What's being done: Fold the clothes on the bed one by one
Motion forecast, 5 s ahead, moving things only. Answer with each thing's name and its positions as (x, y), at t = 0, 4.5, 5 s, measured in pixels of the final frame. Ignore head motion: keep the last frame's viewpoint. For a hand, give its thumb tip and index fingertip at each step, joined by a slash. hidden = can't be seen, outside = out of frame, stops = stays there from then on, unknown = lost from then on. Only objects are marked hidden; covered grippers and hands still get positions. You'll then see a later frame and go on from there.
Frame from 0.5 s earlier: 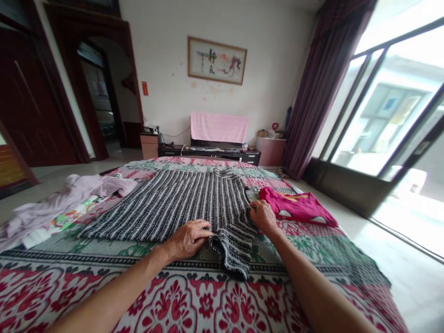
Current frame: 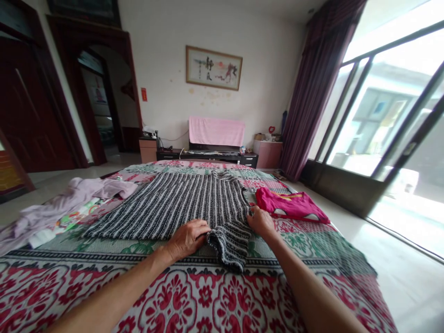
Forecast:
black and white striped knit top: (184, 207) (186, 203) (187, 196)
left hand: (207, 234)/(213, 233) (101, 225)/(105, 224) unknown
right hand: (250, 216)/(251, 210) (246, 233)/(240, 234) unknown

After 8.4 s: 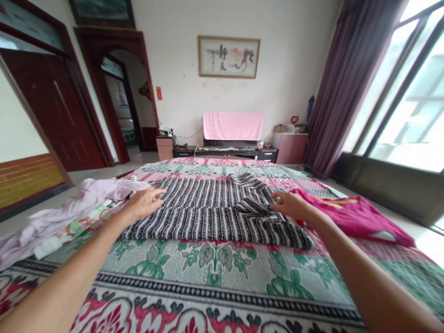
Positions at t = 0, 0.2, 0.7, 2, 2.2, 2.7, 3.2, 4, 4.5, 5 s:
right hand: (272, 208)/(270, 200) (261, 210)/(261, 199) (262, 198)/(261, 195) (240, 220)/(235, 207) (254, 210)/(245, 203) (270, 210)/(274, 217) (270, 204)/(269, 208) (255, 209)/(250, 209) (251, 212)/(245, 204) (251, 211)/(246, 205)

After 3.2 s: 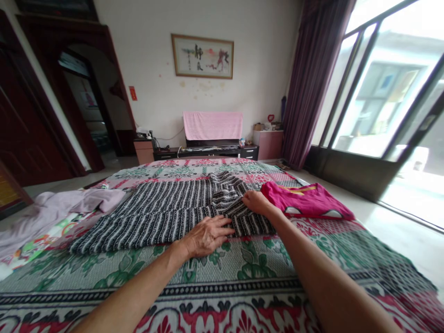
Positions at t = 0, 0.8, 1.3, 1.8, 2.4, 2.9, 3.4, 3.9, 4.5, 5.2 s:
left hand: (226, 238)/(235, 233) (214, 220)/(220, 214) (214, 222)/(218, 213) (212, 223)/(219, 212) (212, 223)/(217, 210) (213, 224)/(216, 212) (213, 223)/(216, 212) (213, 223)/(216, 212) (212, 223)/(215, 211) (114, 224)/(113, 219)
right hand: (244, 198)/(244, 202) (231, 204)/(227, 205) (227, 208)/(222, 201) (227, 206)/(223, 201) (223, 209)/(217, 202) (223, 210)/(219, 200) (225, 207)/(221, 198) (252, 176)/(247, 176) (244, 201)/(249, 208) (241, 207)/(247, 209)

